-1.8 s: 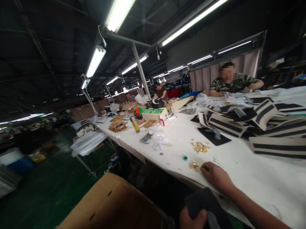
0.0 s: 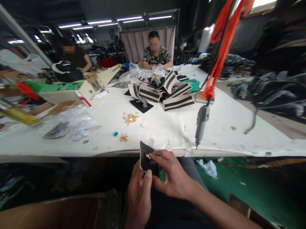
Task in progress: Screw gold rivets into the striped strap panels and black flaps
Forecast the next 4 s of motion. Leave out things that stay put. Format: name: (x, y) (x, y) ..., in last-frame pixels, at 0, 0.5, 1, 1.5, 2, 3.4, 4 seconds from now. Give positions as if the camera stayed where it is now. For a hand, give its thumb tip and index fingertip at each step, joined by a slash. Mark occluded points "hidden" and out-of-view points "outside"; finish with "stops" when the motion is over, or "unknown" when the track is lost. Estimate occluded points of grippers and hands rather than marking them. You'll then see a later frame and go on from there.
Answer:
beige and black striped panel: (148, 159) (160, 160) (170, 175) (168, 169) (166, 167) (164, 153) (166, 164)
left hand: (149, 170)/(149, 159) (153, 163)/(149, 155) (158, 149)/(153, 141) (159, 143)/(156, 138) (158, 142)/(158, 134) (162, 143)/(159, 140) (161, 146)/(160, 141)
right hand: (156, 176)/(149, 156) (159, 159)/(155, 158) (164, 149)/(161, 152) (162, 142)/(166, 146) (164, 142)/(167, 144) (207, 118)/(205, 118) (214, 115)/(213, 118)

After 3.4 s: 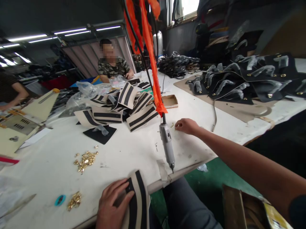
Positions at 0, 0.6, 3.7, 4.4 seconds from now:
beige and black striped panel: (137, 207) (142, 227) (147, 228) (150, 228)
grey electric screwdriver: (167, 145) (167, 145) (147, 158) (125, 169)
left hand: (131, 191)/(128, 184) (132, 195)/(129, 188) (136, 198)/(131, 191) (137, 197)/(132, 189)
right hand: (177, 128)/(176, 127) (182, 126)/(183, 127) (126, 179)/(136, 168) (102, 192)/(118, 186)

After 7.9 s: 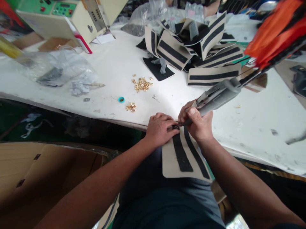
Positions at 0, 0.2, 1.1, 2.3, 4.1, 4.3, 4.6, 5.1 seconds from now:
beige and black striped panel: (184, 153) (181, 151) (174, 157) (175, 148) hidden (131, 187) (125, 170) (126, 158)
grey electric screwdriver: (213, 100) (254, 105) (245, 125) stops
gold rivet: hidden hidden hidden (177, 146) hidden hidden (131, 183) hidden
left hand: (179, 131)/(178, 124) (177, 131)/(177, 124) (173, 129)/(170, 122) (170, 154)/(170, 140) unknown
right hand: (190, 107)/(190, 113) (239, 103)/(225, 109) (193, 158)/(184, 143) (183, 154)/(178, 150) unknown

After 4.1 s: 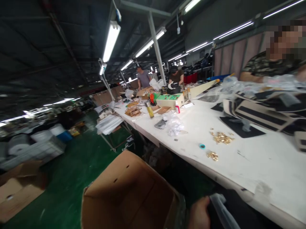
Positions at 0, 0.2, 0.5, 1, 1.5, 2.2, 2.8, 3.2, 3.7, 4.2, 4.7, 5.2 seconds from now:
beige and black striped panel: hidden (245, 220) (230, 200) (217, 196) (213, 192) (225, 188) (281, 215) outside outside outside outside outside
gold rivet: hidden hidden hidden hidden hidden (230, 182) (301, 213) outside outside outside outside outside

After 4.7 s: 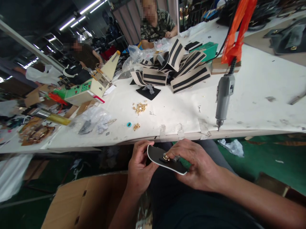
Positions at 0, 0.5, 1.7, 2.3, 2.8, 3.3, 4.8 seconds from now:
beige and black striped panel: (166, 162) (174, 170) (180, 154) (181, 151) (178, 151) (179, 145) (175, 132)
gold rivet: (166, 158) (171, 163) hidden hidden hidden hidden hidden
left hand: (161, 157)/(153, 145) (165, 167)/(163, 168) (173, 153)/(170, 151) (173, 130)/(170, 127) (170, 128)/(170, 121) (173, 127)/(172, 124) (182, 138)/(176, 130)
right hand: (178, 167)/(168, 162) (185, 171)/(168, 165) (179, 151)/(179, 153) (177, 127)/(179, 129) (172, 127)/(174, 125) (174, 126)/(178, 127) unknown

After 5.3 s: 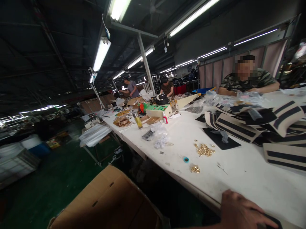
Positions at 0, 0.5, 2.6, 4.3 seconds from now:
beige and black striped panel: (273, 223) outside outside outside
left hand: outside outside/(276, 216) outside/(280, 226) outside/(279, 217)

